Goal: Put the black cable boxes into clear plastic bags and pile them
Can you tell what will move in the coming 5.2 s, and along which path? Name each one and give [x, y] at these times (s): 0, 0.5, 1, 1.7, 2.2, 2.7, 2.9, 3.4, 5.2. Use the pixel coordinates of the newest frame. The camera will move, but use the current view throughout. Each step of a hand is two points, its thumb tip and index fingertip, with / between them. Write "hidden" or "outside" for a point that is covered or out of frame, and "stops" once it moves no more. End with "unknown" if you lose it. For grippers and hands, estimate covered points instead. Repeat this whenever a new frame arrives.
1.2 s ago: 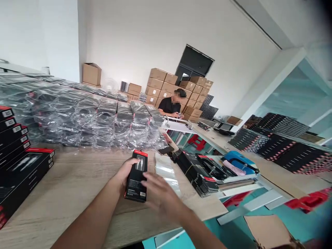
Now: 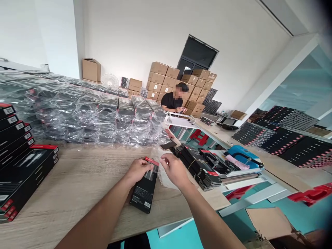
black cable box: [145, 185] [145, 186] [144, 186] [144, 184] [144, 188] [144, 186] [145, 184] [147, 181] [164, 164]
clear plastic bag: [164, 172] [165, 166] [165, 165] [166, 160] [165, 161] [163, 160] [164, 160] [162, 157] [165, 167]
left hand: [156, 166]/[153, 169] [158, 168]/[153, 170] [156, 167]/[153, 170] [150, 169]/[151, 155] [153, 173]/[152, 160] [153, 170]/[155, 160] [152, 169]/[153, 159] [151, 164]/[152, 155] [157, 185]/[159, 174]
right hand: [160, 161]/[160, 161] [158, 170]/[161, 171] [160, 168]/[161, 166] [178, 153]/[178, 153] [162, 161]/[162, 163] [164, 163]/[160, 163] [166, 162]/[166, 164] [165, 163]/[164, 166] [176, 158]/[173, 157]

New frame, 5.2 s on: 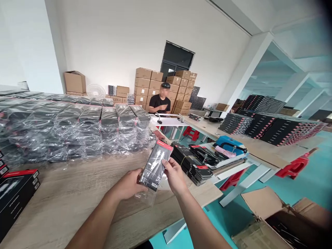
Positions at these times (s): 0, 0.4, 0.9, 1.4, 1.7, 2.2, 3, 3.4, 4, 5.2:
black cable box: [156, 166] [162, 156] [157, 123] hidden hidden hidden hidden hidden hidden hidden
black cable box: [9, 190] [9, 190] [9, 190] [9, 190] outside [131, 179] [133, 187] [135, 189] [139, 197] [134, 194]
clear plastic bag: [154, 170] [161, 161] [157, 125] hidden hidden hidden hidden hidden hidden hidden
clear plastic bag: hidden hidden [161, 168] [161, 168] [161, 168] [161, 168] [162, 172] [162, 174] [159, 175] [155, 173]
left hand: [148, 189]/[149, 178] [158, 181]/[153, 163] [145, 170]/[146, 166] [135, 161]/[133, 167] [126, 155]/[126, 160] [132, 161]/[137, 159] [134, 170]/[138, 166] [135, 172]/[139, 167] [147, 169]/[146, 176] [144, 172]/[141, 174]
right hand: [162, 159]/[160, 158] [168, 163]/[163, 164] [163, 123]/[161, 126] outside outside [142, 197]/[136, 186] [160, 171]/[162, 174] [159, 172]/[162, 176] [149, 162]/[150, 164] [149, 164]/[152, 168]

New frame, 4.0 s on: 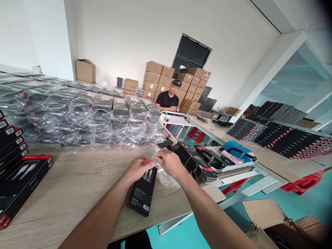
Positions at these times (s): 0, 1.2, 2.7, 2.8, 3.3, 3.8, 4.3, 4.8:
black cable box: [144, 188] [139, 186] [140, 186] [140, 185] [141, 182] [142, 177] [146, 166] [150, 163]
clear plastic bag: [164, 171] [160, 168] [162, 161] [162, 161] [160, 158] [156, 153] [151, 141] [153, 148]
left hand: [154, 163]/[152, 169] [151, 166]/[147, 167] [149, 167]/[146, 156] [149, 167]/[147, 157] [147, 162]/[147, 155] [143, 157]/[144, 152] [145, 151]/[144, 146] [144, 175]/[147, 163]
right hand: [156, 157]/[157, 159] [156, 159]/[159, 163] [159, 157]/[158, 158] [158, 157]/[156, 157] [159, 158]/[159, 161] [158, 157]/[157, 159] [157, 154]/[160, 152] [152, 170]/[151, 161]

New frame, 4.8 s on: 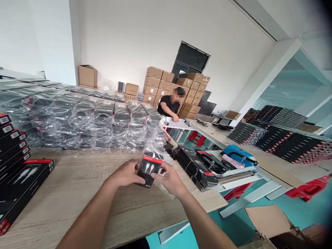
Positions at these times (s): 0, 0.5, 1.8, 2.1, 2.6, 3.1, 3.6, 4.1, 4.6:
black cable box: [150, 168] [156, 164] [170, 124] hidden hidden hidden hidden hidden hidden
black cable box: [21, 181] [21, 181] [21, 181] [21, 181] [19, 182] [126, 161] [132, 175] [135, 181] [136, 183]
clear plastic bag: [153, 152] [156, 162] [169, 127] hidden hidden hidden hidden hidden hidden
clear plastic bag: [167, 190] [167, 190] [167, 190] [167, 190] [167, 190] [167, 190] [163, 170] [165, 172] [166, 173]
left hand: [144, 180]/[147, 168] [149, 182]/[152, 170] [160, 176]/[157, 163] [149, 170]/[151, 168] [133, 153]/[131, 159] [125, 147]/[136, 151] [134, 159]/[135, 159] [136, 165]/[135, 154] [139, 166]/[142, 161]
right hand: [152, 174]/[151, 165] [162, 159]/[162, 159] [174, 127]/[172, 127] [182, 131]/[176, 133] outside [126, 185]/[116, 169] [161, 178]/[162, 178] [169, 171]/[170, 177] [169, 172]/[168, 177]

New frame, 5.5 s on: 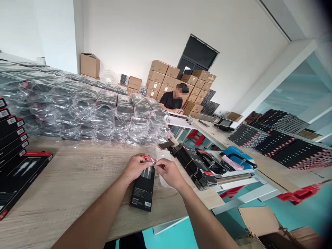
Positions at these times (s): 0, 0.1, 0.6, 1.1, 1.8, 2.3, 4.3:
black cable box: [144, 184] [144, 184] [143, 181] [143, 189] [143, 185] [143, 181] [158, 167]
clear plastic bag: [163, 166] [165, 167] [162, 161] [164, 161] [162, 159] [159, 155] [158, 163]
left hand: [153, 164]/[151, 167] [153, 164]/[149, 167] [149, 161]/[148, 164] [151, 171]/[152, 164] [150, 166]/[152, 158] [147, 160]/[148, 154] [153, 173]/[154, 163]
right hand: [156, 166]/[157, 170] [159, 162]/[159, 167] [160, 161]/[157, 161] [159, 158]/[156, 160] [159, 161]/[155, 158] [161, 162]/[160, 163] [159, 175]/[157, 166]

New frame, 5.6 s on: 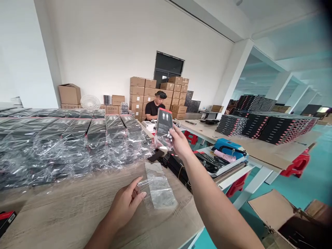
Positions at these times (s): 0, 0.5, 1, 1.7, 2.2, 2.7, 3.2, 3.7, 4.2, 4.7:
black cable box: [4, 221] [4, 221] [4, 221] outside [140, 201] [165, 191] [187, 182] [153, 217] [120, 207] [118, 206]
left hand: [143, 192]/[142, 176] [136, 192]/[141, 189] [126, 183]/[125, 184] [121, 180]/[123, 184] [75, 164]/[93, 163] [163, 177]/[157, 143] outside [142, 183]/[140, 176] [116, 185]/[120, 185] [119, 183]/[119, 182]
right hand: [169, 129]/[168, 125] [162, 140]/[159, 146] outside outside [149, 183]/[133, 186] unknown

